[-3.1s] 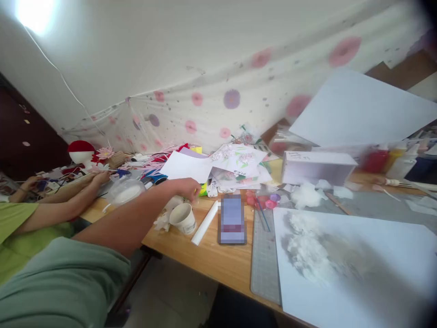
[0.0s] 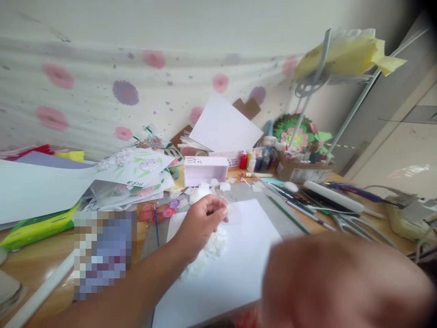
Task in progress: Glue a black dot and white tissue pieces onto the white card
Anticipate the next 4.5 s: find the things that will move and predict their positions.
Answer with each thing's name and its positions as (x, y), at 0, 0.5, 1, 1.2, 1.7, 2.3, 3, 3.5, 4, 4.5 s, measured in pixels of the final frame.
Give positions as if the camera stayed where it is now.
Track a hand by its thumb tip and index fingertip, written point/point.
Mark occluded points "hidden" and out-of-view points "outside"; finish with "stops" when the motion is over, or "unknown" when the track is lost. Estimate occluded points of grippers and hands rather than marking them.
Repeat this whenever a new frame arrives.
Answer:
black clay lump: hidden hidden (207, 234) (206, 231) (210, 226) (217, 213) (224, 220) (225, 216) (225, 222) (223, 223)
small clear plastic bag: (232, 214) (235, 229) (230, 227) (223, 227) (231, 213) (232, 210) (229, 220) (228, 217) (231, 223) (230, 225)
left hand: (227, 212)/(225, 210) (231, 223)/(226, 228) (215, 213)/(214, 226) (215, 210)/(217, 220) (213, 216)/(224, 209) (224, 217)/(224, 207) (223, 215)/(224, 217) (224, 222)/(229, 215) (227, 224)/(227, 218) (224, 222)/(222, 224)
right hand: (278, 260)/(267, 246) (238, 218)/(241, 227) (235, 211)/(237, 220) (237, 210)/(237, 211) (239, 211)/(238, 214) (240, 212)/(239, 215) (228, 225)/(227, 215) (230, 223)/(227, 210) (228, 230)/(224, 217) (233, 227)/(226, 224)

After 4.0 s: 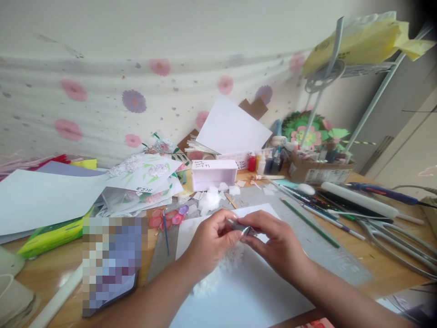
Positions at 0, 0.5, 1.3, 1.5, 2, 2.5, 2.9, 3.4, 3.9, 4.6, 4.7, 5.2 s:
black clay lump: (239, 229) (237, 230) (232, 221) (231, 221) (222, 226) (205, 211) (206, 213) (208, 215) (219, 223) (209, 216) (210, 216) (225, 218)
small clear plastic bag: (246, 231) (244, 233) (260, 220) (258, 221) (248, 227) (288, 187) (249, 177) (237, 202) (241, 208) (237, 167) hidden hidden
left hand: (242, 231)/(240, 225) (238, 230)/(235, 231) (230, 225)/(235, 211) (234, 225)/(240, 218) (236, 229)/(230, 230) (218, 209)/(215, 213) (216, 205)/(215, 211) (219, 210)/(219, 215) (231, 224)/(230, 227) (209, 202)/(209, 211) (208, 202)/(210, 211) (222, 212)/(230, 209)
right hand: (242, 237)/(237, 224) (248, 234)/(240, 231) (258, 223)/(257, 212) (256, 227)/(252, 210) (246, 232)/(240, 217) (299, 186)/(298, 178) (255, 173)/(255, 169) (241, 199)/(244, 191) (242, 212)/(239, 202) (241, 168)/(241, 158) (233, 182)/(231, 169) (234, 220)/(222, 212)

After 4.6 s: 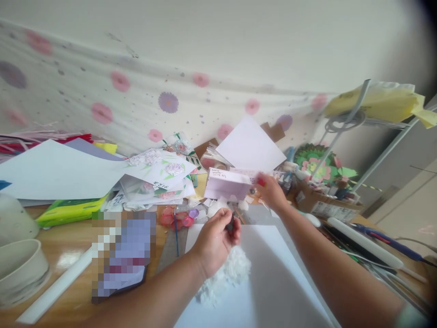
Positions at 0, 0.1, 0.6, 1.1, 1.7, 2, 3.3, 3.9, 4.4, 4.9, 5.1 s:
black clay lump: (230, 224) (231, 225) (249, 229) (255, 234) (270, 221) (259, 233) (249, 232) (251, 235) (253, 237) (255, 242) (258, 239)
left hand: (232, 211)/(230, 220) (231, 210)/(232, 219) (245, 223)/(253, 222) (254, 232)/(250, 232) (246, 221)/(258, 228) (253, 229)/(257, 230) (251, 230)/(252, 230) (253, 231)/(252, 228) (255, 235)/(254, 230) (255, 234)/(253, 234) (256, 236)/(258, 234)
right hand: (258, 185)/(259, 175) (253, 196)/(252, 184) (255, 234)/(249, 224) (257, 244)/(261, 227) (270, 224)/(266, 221) (261, 234)/(254, 227) (262, 245)/(256, 229) (255, 240)/(248, 225) (254, 240)/(251, 231) (253, 248)/(249, 232) (256, 247)/(252, 233)

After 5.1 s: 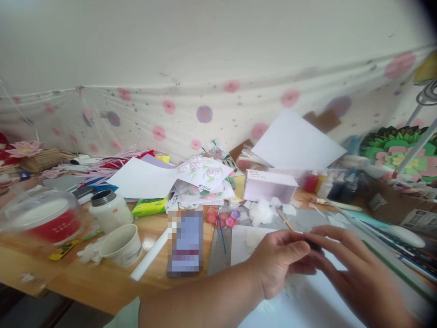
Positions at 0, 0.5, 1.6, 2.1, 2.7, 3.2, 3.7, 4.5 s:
black clay lump: (313, 247) (311, 247) (316, 252) (319, 259) (316, 254) (319, 255) (321, 256) (323, 264)
left hand: (311, 243)/(313, 241) (305, 238)/(316, 246) (307, 240)/(318, 252) (318, 253)/(321, 258) (312, 245)/(321, 253) (316, 250)/(319, 251) (315, 249)/(318, 248) (323, 257)/(323, 255)
right hand: (313, 256)/(305, 239) (313, 260)/(307, 243) (311, 258)/(308, 244) (310, 267)/(307, 248) (316, 260)/(306, 244) (315, 257)/(309, 247) (317, 256)/(306, 241) (320, 268)/(313, 248)

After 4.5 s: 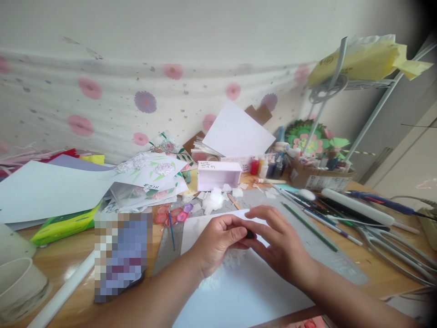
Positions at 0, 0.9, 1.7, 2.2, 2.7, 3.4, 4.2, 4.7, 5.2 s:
right hand: (247, 238)/(241, 223) (244, 234)/(237, 218) (245, 230)/(238, 217) (247, 234)/(239, 219) (247, 235)/(239, 221) (246, 236)/(240, 222) (248, 235)/(242, 224) (251, 238)/(242, 222) (247, 240)/(237, 224)

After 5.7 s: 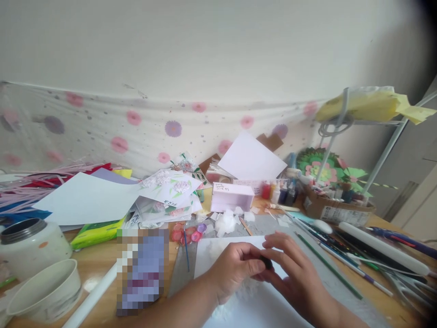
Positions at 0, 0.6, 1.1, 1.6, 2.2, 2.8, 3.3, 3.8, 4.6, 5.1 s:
black clay lump: (267, 262) (264, 259) (268, 267) (271, 277) (268, 266) hidden hidden hidden (306, 265) hidden
left hand: (267, 265)/(269, 261) (260, 251)/(266, 254) (267, 264)/(271, 267) (276, 284)/(273, 280) (265, 264)/(272, 263) unknown
right hand: (262, 269)/(260, 256) (259, 265)/(256, 248) (260, 271)/(256, 256) (265, 292)/(261, 269) (264, 270)/(254, 249) (236, 266)/(221, 244) (222, 325)/(210, 259) (226, 294)/(224, 235) (306, 268)/(294, 257) (295, 296)/(277, 265)

